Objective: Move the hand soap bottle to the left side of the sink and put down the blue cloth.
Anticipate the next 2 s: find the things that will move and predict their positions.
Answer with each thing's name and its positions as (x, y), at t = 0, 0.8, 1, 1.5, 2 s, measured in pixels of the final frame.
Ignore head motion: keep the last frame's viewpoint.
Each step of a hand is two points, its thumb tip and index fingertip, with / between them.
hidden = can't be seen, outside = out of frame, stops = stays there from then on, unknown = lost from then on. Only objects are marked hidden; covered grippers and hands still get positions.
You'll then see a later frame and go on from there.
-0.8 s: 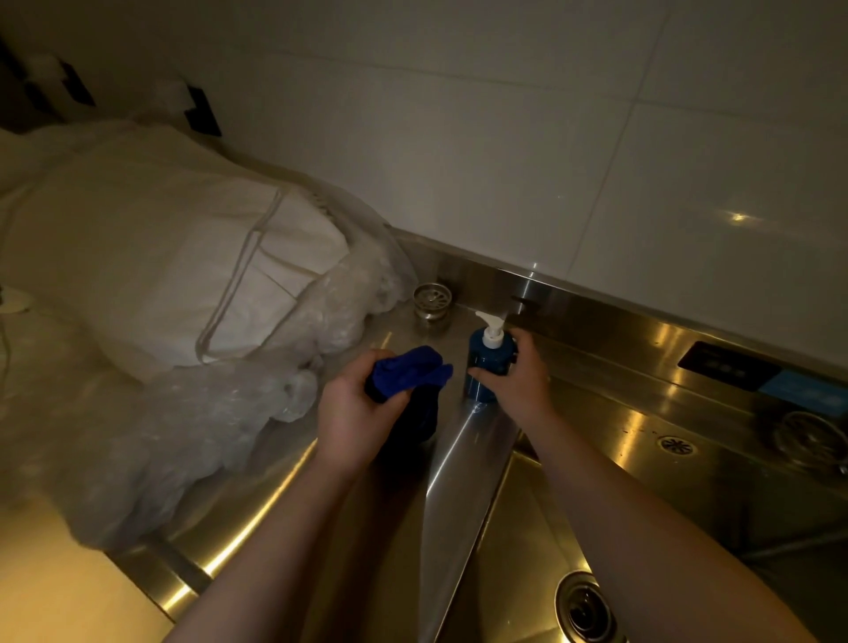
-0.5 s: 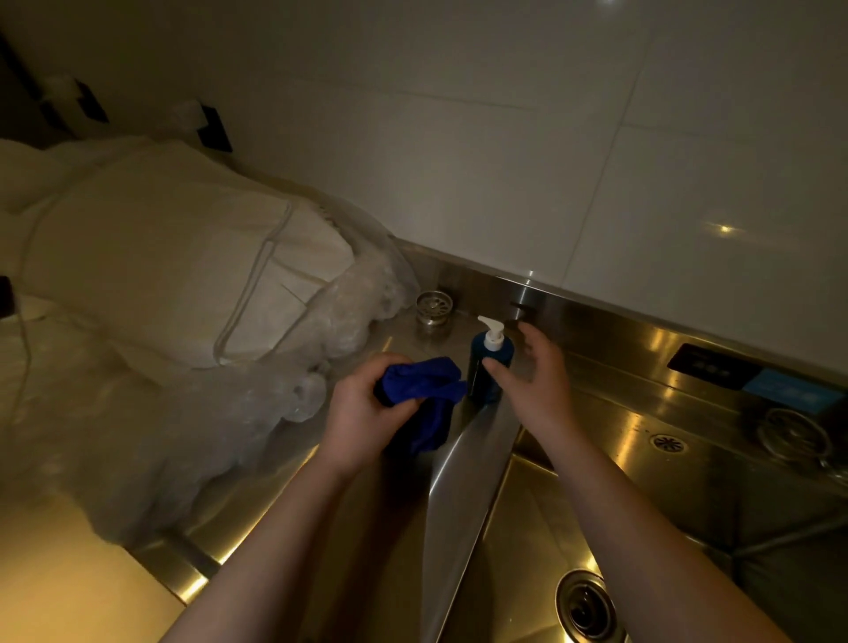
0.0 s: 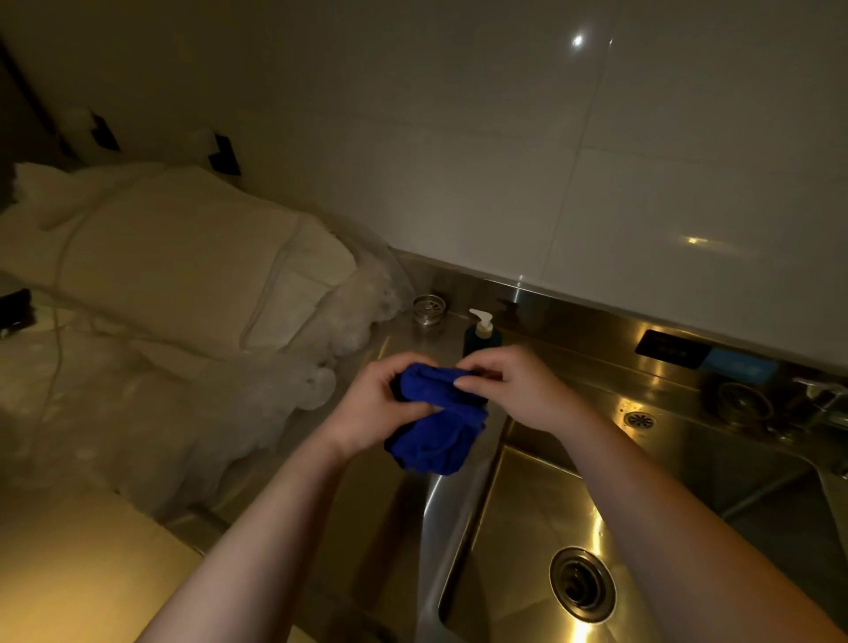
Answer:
blue cloth: (436, 420) (432, 436) (424, 426) (413, 456) (396, 517)
left hand: (443, 406)/(446, 374) (408, 425)/(408, 412) (403, 404)/(403, 392) (379, 475)/(394, 464) (337, 535)/(376, 508)
right hand: (455, 380)/(443, 377) (468, 398)/(459, 383) (464, 409)/(455, 388) (442, 492)/(439, 472) (408, 579)/(399, 535)

